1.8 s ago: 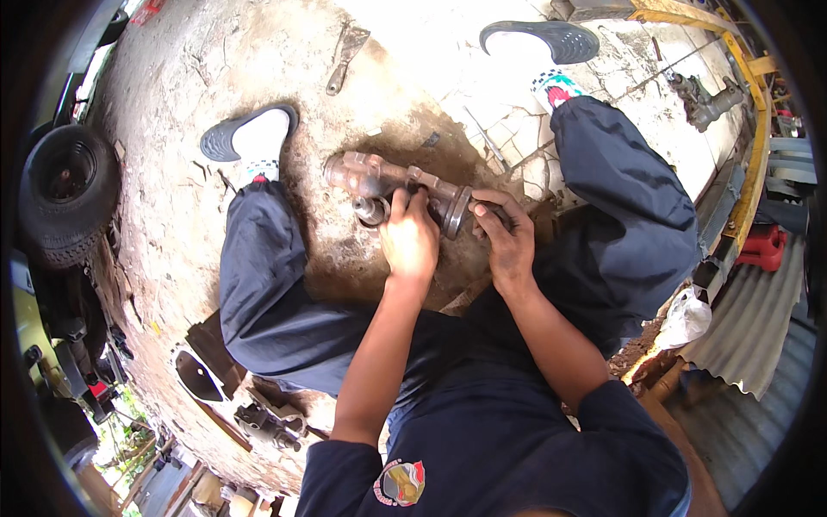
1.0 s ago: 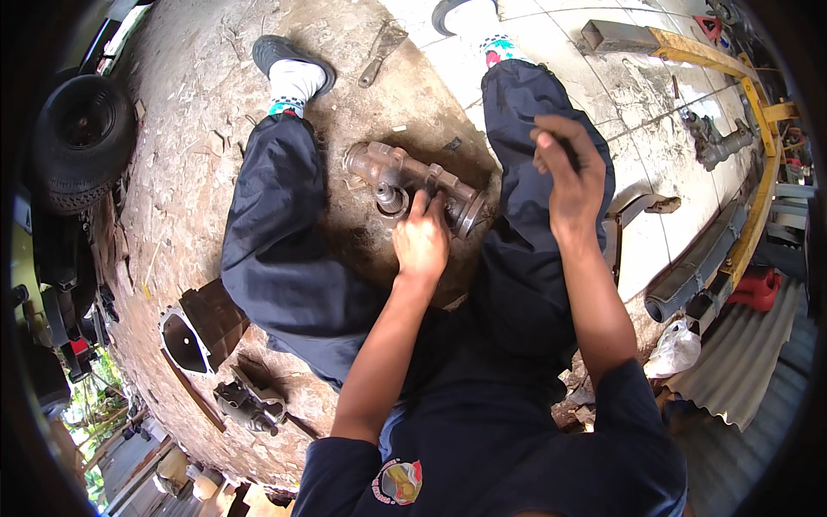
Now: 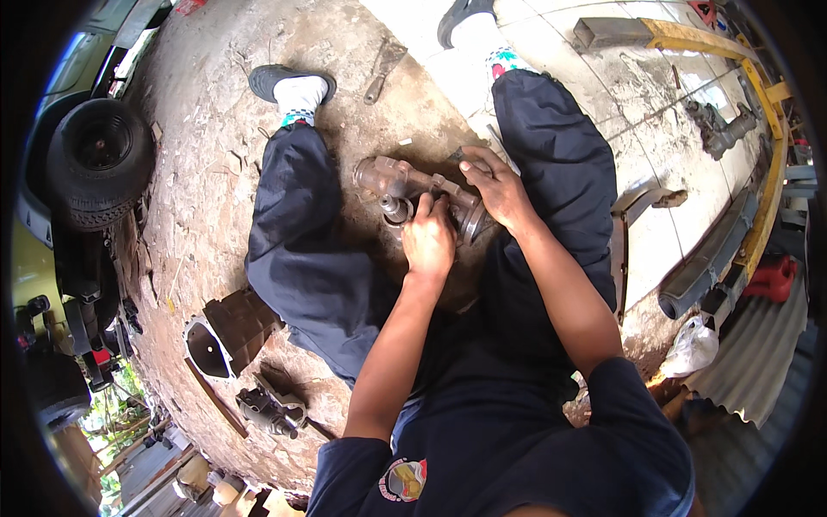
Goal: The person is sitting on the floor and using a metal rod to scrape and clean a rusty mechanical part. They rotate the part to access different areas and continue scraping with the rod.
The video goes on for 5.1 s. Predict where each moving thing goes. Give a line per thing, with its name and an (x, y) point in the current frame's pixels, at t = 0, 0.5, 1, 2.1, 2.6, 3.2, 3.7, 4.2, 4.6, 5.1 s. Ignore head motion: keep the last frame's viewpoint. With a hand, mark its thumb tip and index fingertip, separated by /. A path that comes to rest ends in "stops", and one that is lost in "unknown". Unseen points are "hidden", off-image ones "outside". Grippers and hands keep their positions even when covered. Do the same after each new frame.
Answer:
left hand: (439, 212)/(445, 202) (444, 225)/(449, 216) (443, 221)/(447, 213) (436, 219)/(444, 206) (449, 228)/(457, 214) (453, 229)/(463, 217) (457, 217)/(465, 207) (450, 227)/(458, 218) (450, 213)/(457, 204) (448, 242)/(454, 233)
right hand: (461, 166)/(465, 153) (468, 170)/(467, 160) (483, 153)/(468, 156) (492, 154)/(478, 151) (490, 156)/(477, 156) (491, 153)/(477, 152) stops

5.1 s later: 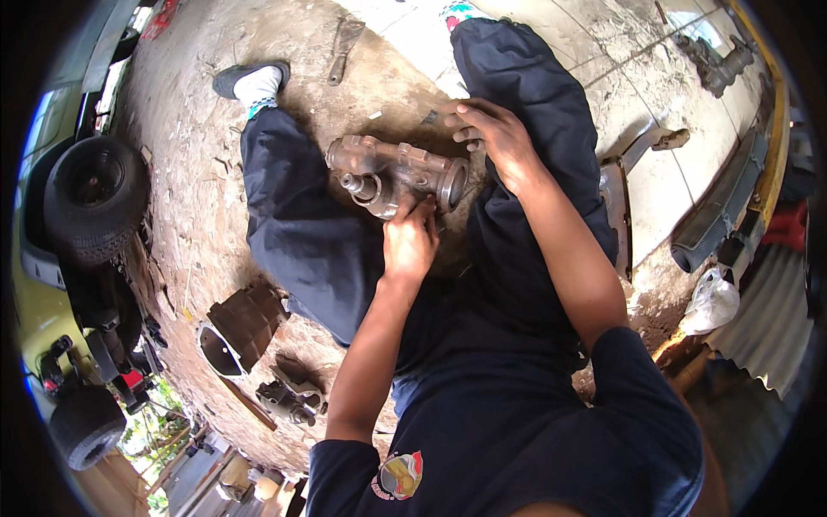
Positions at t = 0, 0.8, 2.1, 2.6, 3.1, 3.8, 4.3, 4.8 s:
small reddish-brown scraping rod: hidden hidden (442, 214) (447, 201) (422, 179) (423, 179) (427, 184) (401, 176)
left hand: (428, 210)/(433, 199) (408, 185)/(409, 184) (436, 220)/(434, 213) (439, 214)/(428, 202) (385, 238)/(368, 201) (390, 238)/(355, 197) (387, 242)/(350, 203) (330, 188)/(325, 166)
right hand: (461, 110)/(446, 110) (524, 156)/(506, 146) (463, 220)/(460, 196) (456, 196)/(462, 196) (437, 186)/(422, 179) (437, 194)/(425, 181) (443, 201)/(430, 185) (410, 196)/(395, 180)

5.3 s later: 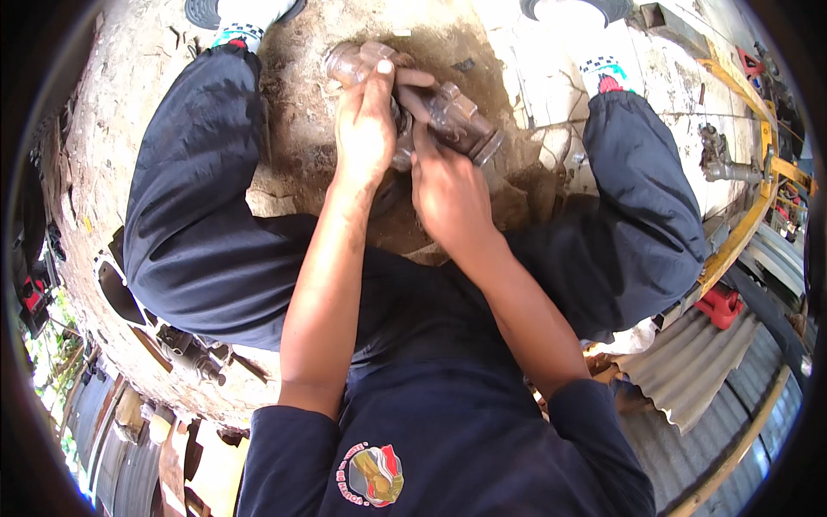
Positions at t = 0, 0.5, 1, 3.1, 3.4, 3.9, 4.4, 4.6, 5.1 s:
rusty metal steering gear housing: (420, 103) (416, 106) (413, 108) (426, 113) (425, 112) (424, 114) (427, 105) (424, 112) (403, 117)
small reddish-brown scraping rod: (423, 124) (422, 128) (421, 131) (421, 146) (426, 131) (420, 194) (552, 129) (534, 120) (500, 90)
left hand: (381, 60)/(425, 77) (384, 70)/(427, 99) (370, 65)/(416, 100) (379, 46)/(405, 54) (383, 53)/(404, 46) (388, 59)/(409, 59) (353, 57)/(360, 39) (372, 40)/(358, 17) (368, 34)/(355, 54)
right hand: (420, 168)/(423, 123) (424, 174)/(424, 127) (421, 177)/(421, 132) (426, 163)/(420, 143) (431, 171)/(426, 145) (431, 225)/(424, 198) (540, 148)/(556, 123) (526, 135)/(540, 109) (498, 109)/(510, 84)

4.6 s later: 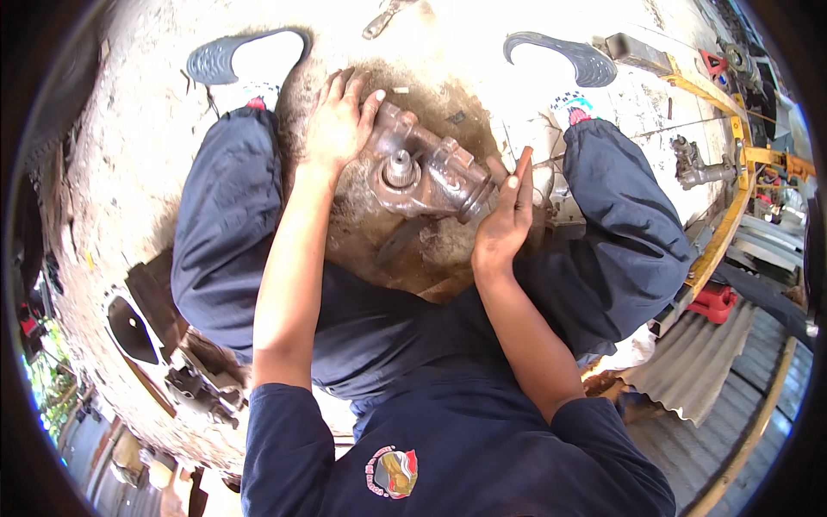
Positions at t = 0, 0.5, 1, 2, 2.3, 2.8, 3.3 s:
rusty metal steering gear housing: (424, 162) (410, 163) (417, 191) (422, 159) (414, 152) (411, 144) (409, 144)
small reddish-brown scraping rod: (523, 162) (492, 138) (507, 118) (517, 120) (492, 122) (457, 128) (449, 112)
left hand: (378, 96)/(364, 73) (371, 89)/(358, 108) (348, 154)/(342, 174) (427, 52)/(424, 86) (409, 46)/(410, 78) (408, 57)/(381, 62) (409, 91)/(385, 69)
right hand: (517, 176)/(527, 152) (492, 155)/(500, 132) (508, 132)/(512, 109) (522, 131)/(519, 113) (502, 131)/(494, 120) (466, 147)/(463, 123) (463, 137)/(452, 113)

